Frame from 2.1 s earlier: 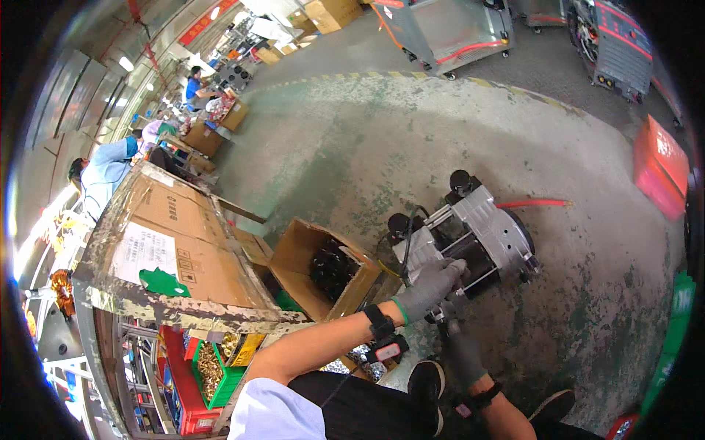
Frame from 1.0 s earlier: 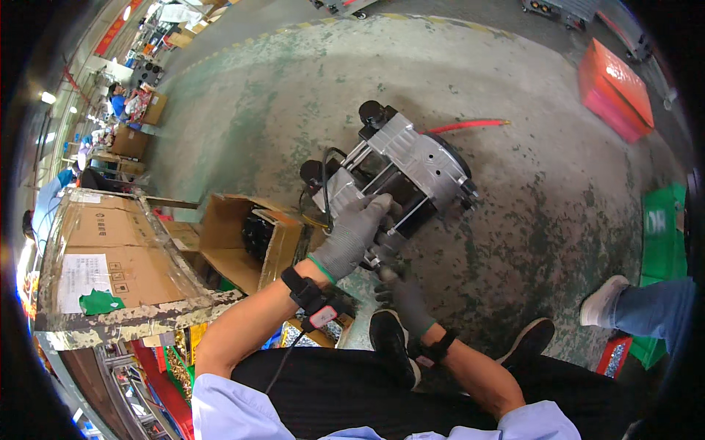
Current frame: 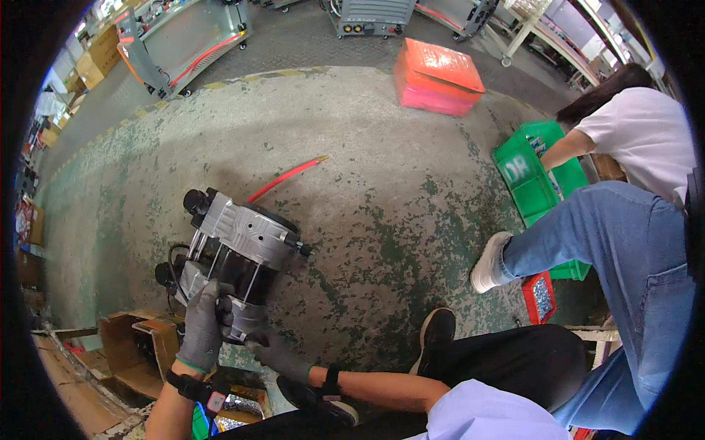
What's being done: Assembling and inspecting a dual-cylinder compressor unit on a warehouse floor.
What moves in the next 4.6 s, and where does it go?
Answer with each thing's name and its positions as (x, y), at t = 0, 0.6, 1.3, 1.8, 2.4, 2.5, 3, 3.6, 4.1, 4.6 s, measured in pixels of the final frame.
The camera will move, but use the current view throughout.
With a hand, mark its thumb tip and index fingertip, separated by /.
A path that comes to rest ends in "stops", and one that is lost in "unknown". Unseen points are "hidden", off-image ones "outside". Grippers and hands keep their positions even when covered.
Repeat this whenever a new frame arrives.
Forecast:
left hand: (212, 284)/(228, 293) (208, 282)/(226, 290) (228, 292)/(235, 285) (224, 289)/(233, 288) (232, 288)/(240, 289) (236, 284)/(244, 284) (245, 289)/(256, 296) (252, 295)/(256, 296) (250, 305)/(251, 300) (224, 282)/(225, 276)
right hand: (248, 333)/(247, 338) (251, 335)/(252, 337) (254, 332)/(251, 344) (247, 331)/(244, 342) (251, 326)/(245, 341) (247, 324)/(243, 333) (251, 309)/(249, 306) (252, 314)/(257, 294) (252, 315)/(253, 297) (283, 325)/(286, 312)

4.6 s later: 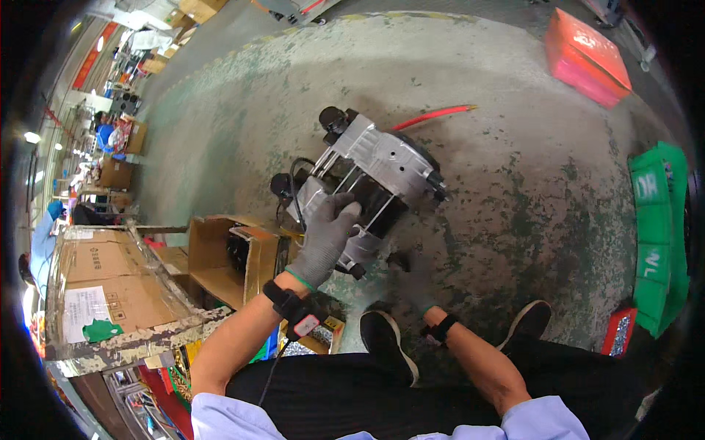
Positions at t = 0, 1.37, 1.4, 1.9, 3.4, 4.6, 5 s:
black rubber mounting foot: (399, 262) (384, 274) (385, 274) (382, 273) (376, 282) (388, 267) (386, 268)
left hand: (354, 206)/(354, 201) (354, 221)/(360, 218) (355, 221)/(361, 217) (360, 224)/(367, 219) (363, 227)/(369, 223) (350, 235)/(355, 232) (193, 218)/(212, 208)
right hand: (393, 265)/(399, 253) (378, 270)/(381, 267) (378, 270)/(381, 267) (383, 272)/(378, 270) (379, 272)/(372, 271) (384, 275)/(390, 260) (379, 274)/(381, 261)

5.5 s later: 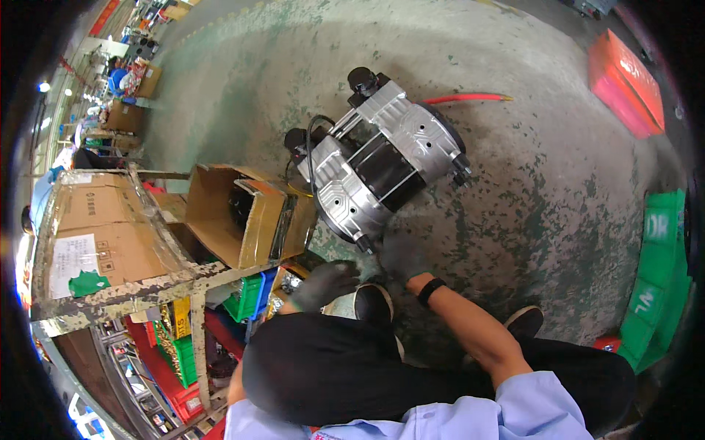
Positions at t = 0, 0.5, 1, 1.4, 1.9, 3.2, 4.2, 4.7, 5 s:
left hand: (347, 274)/(356, 269) (380, 256)/(382, 246) (384, 254)/(388, 245) (382, 255)/(386, 247) (388, 256)/(388, 248) (387, 247)/(385, 247) (385, 256)/(384, 246) (366, 248)/(367, 238) (382, 258)/(383, 244)
right hand: (382, 248)/(389, 241) (385, 257)/(387, 237) (404, 258)/(406, 240) (400, 256)/(405, 238) (400, 250)/(403, 233) (463, 189)/(473, 178) (389, 266)/(393, 250) (388, 264)/(393, 246) (392, 268)/(398, 245)

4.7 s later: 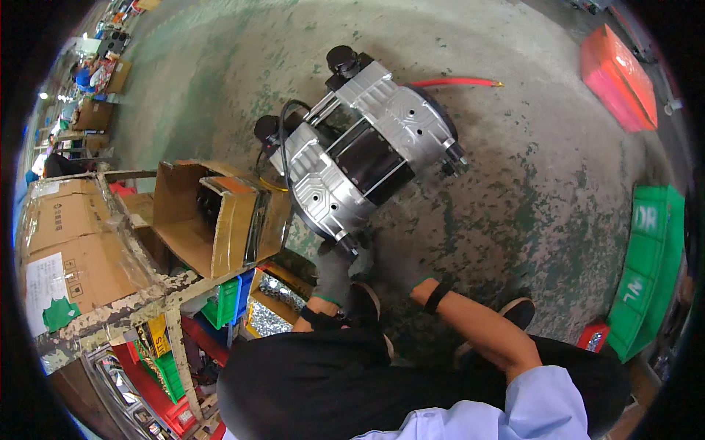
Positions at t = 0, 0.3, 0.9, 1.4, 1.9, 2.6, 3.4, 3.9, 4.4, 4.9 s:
left hand: (347, 244)/(347, 233) (364, 253)/(365, 239) (359, 253)/(358, 242) (361, 251)/(360, 240) (360, 254)/(360, 244) (357, 245)/(354, 236) (359, 259)/(352, 249) (373, 236)/(372, 230) (365, 239)/(367, 236) (369, 237)/(364, 229)
right hand: (371, 260)/(376, 240) (375, 263)/(380, 239) (372, 260)/(375, 241) (373, 257)/(377, 240) (370, 265)/(375, 249) (373, 266)/(374, 245) (361, 268)/(366, 246) (435, 210)/(442, 194) (447, 184)/(459, 169) (447, 176)/(454, 171)

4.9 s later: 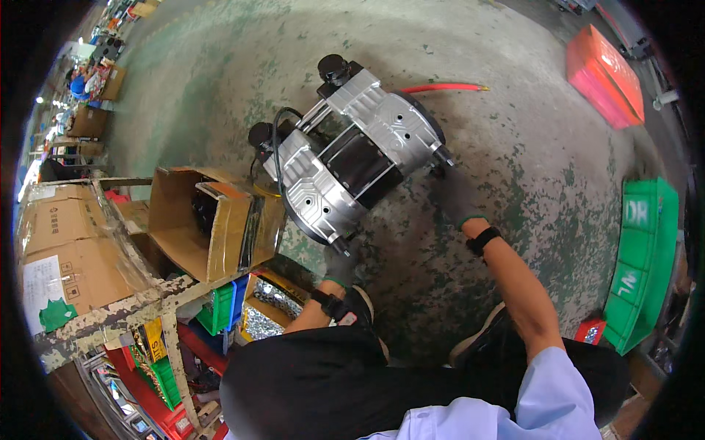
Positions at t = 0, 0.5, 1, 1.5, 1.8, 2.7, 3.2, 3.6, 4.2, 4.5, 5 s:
silver dual-cylinder compressor: (351, 154) (351, 154) (351, 154) (351, 154) (351, 154) (351, 154) (351, 154) (347, 153) (339, 155) stops
left hand: (357, 241)/(352, 234) (358, 240)/(359, 240) (350, 241)/(357, 243) (357, 241)/(358, 237) (363, 235)/(361, 236) (358, 245)/(356, 243) (360, 221)/(355, 191) (431, 166)/(452, 133) (426, 166)/(442, 143) (423, 171)/(436, 141) (422, 165)/(434, 140)
right hand: (433, 178)/(440, 173) (433, 181)/(438, 173) (433, 186)/(437, 169) (432, 183)/(436, 175) (430, 175)/(435, 168) (433, 175)/(434, 167) (426, 177)/(434, 173) (423, 180)/(431, 173) (422, 177)/(425, 170) (429, 175)/(432, 172) (428, 180)/(432, 174)

